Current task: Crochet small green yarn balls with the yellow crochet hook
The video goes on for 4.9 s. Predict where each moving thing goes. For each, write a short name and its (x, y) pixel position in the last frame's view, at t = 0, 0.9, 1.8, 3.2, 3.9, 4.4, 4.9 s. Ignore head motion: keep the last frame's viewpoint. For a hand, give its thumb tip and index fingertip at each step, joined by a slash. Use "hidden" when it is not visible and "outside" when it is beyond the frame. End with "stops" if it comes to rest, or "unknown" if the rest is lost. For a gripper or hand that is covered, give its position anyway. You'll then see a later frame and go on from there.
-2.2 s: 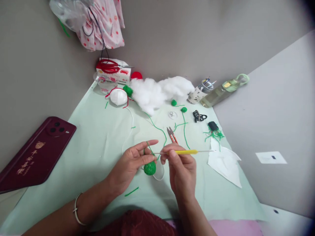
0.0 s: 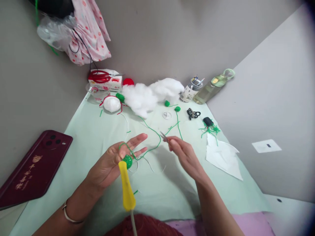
yellow crochet hook: (126, 186) (164, 165) (157, 149) (185, 124) (166, 142) (164, 144) (179, 140)
green crocheted ball: (127, 161) (140, 165) (135, 161) (164, 138) (176, 112) stops
red thread snips: (166, 138) (149, 140) (151, 141) (158, 145) (158, 145) (158, 143) (170, 139)
long green yarn strand: (132, 152) (143, 151) (145, 148) (151, 132) (151, 132) (159, 178) (152, 165)
left hand: (125, 152)/(122, 161) (148, 152)/(146, 150) (141, 155)/(141, 160) (147, 150)/(149, 146) unknown
right hand: (171, 140)/(166, 142) (150, 154)/(142, 142) (146, 152)/(146, 161) (174, 125)/(168, 131) (164, 142)/(161, 142) (164, 150)/(164, 149) (174, 143)/(173, 146)

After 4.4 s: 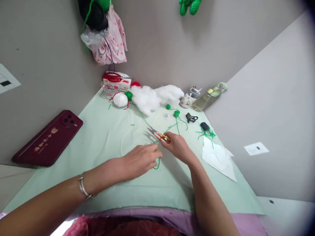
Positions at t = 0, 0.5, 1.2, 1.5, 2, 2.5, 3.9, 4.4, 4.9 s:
yellow crochet hook: (164, 137) (177, 135) (175, 132) (150, 136) (155, 136) (143, 148) (142, 118) (140, 118) hidden
red thread snips: (158, 136) (169, 133) (165, 130) (167, 132) stops
long green yarn strand: (157, 161) (153, 149) (139, 131) (140, 131) (136, 131) (133, 126) (115, 113) (114, 115) (118, 118)
short green yarn scrap: (130, 178) (130, 178) (130, 178) (130, 178) (130, 178) (130, 178) (128, 128) (129, 126) hidden
white yarn strand: hidden hidden (138, 146) (138, 146) (141, 146) (130, 154) (138, 148) stops
left hand: (159, 181)/(158, 174) (152, 146)/(150, 151) (138, 126)/(138, 130) (141, 129)/(140, 136) (135, 125)/(134, 124) (129, 119)/(128, 117) (110, 109)/(108, 102) (113, 109)/(111, 104) (115, 112)/(114, 106)
right hand: (163, 142)/(163, 142) (173, 137)/(172, 140) (164, 133)/(164, 138) (139, 138)/(141, 144) (146, 135)/(147, 142) (132, 156)/(134, 157) (140, 124)/(137, 126) (138, 122)/(137, 124) unknown

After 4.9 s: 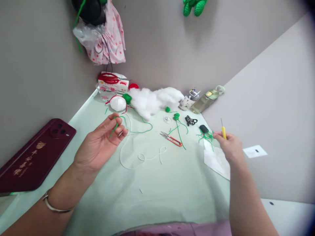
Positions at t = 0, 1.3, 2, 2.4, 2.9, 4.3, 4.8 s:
yellow crochet hook: hidden (173, 148) (207, 140) (149, 168) (165, 144) stops
long green yarn strand: (117, 125) (142, 144) (142, 144) (129, 138) (150, 147) stops
left hand: (116, 121)/(115, 115) (143, 141)/(142, 138) (144, 140)/(143, 139) (148, 146)/(147, 145) (147, 141)/(144, 139) (151, 151)/(149, 154) (153, 152)/(150, 156)

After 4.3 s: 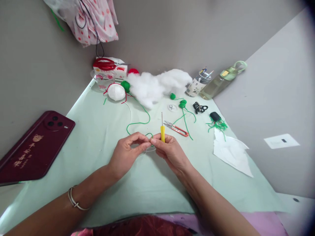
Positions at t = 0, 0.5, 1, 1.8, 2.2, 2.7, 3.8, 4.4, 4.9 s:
yellow crochet hook: (163, 134) (164, 134) (193, 139) (178, 150) (178, 133) (178, 134) (191, 133) (189, 128) (187, 132)
long green yarn strand: (149, 136) (150, 137) (149, 139) (149, 141) (150, 142) (156, 143) (166, 142) (168, 135) (159, 136)
right hand: (149, 140)/(153, 144) (153, 136)/(153, 143) (183, 134)/(169, 139) (159, 144)/(152, 145) (165, 134)/(160, 141) (164, 134)/(158, 138) (176, 133)/(169, 140) (177, 129)/(172, 134) (171, 132)/(166, 133)

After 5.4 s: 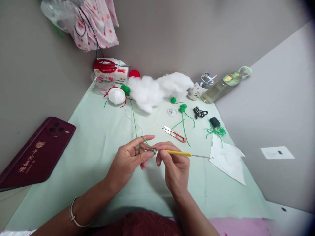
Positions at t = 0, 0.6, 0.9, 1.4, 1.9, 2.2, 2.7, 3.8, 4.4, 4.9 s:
yellow crochet hook: (179, 153) (190, 152) (181, 152) (186, 153) (183, 151) (178, 154) (184, 150) (181, 157) (182, 156) (186, 155)
left hand: (155, 150)/(154, 137) (152, 152)/(155, 140) (155, 152)/(156, 140) (152, 147)/(153, 139) (152, 152)/(153, 140) (153, 154)/(152, 142) (148, 150)/(151, 143) (154, 150)/(153, 138) (152, 153)/(152, 142) (149, 152)/(151, 141)
right hand: (162, 149)/(157, 148) (172, 149)/(165, 151) (163, 148)/(157, 149) (166, 150)/(159, 149) (165, 150)/(159, 151) (157, 153)/(151, 153) (167, 151)/(159, 154) (164, 152)/(158, 153) (164, 153)/(158, 154) (169, 153)/(163, 154)

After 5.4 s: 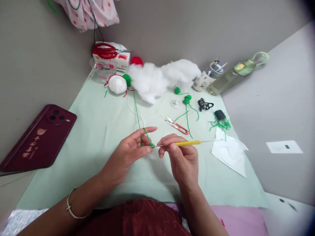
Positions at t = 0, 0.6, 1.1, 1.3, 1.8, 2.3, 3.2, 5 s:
yellow crochet hook: (188, 143) (186, 146) (186, 173) (167, 182) (187, 150) (190, 145) (186, 167) (112, 175)
long green yarn strand: (152, 145) (155, 146) (153, 146) (153, 145) (155, 146) (151, 143) (156, 146) (88, 165)
left hand: (155, 146)/(156, 130) (156, 144)/(157, 132) (153, 142)/(153, 131) (157, 146)/(156, 131) (157, 148)/(157, 133) (153, 142)/(155, 135) (161, 149)/(161, 134) (87, 160)/(85, 166)
right hand: (170, 144)/(163, 145) (168, 144)/(162, 143) (163, 156)/(154, 153) (159, 156)/(148, 153) (164, 146)/(157, 145) (170, 143)/(164, 143) (166, 153)/(159, 150) (118, 129)/(116, 119)

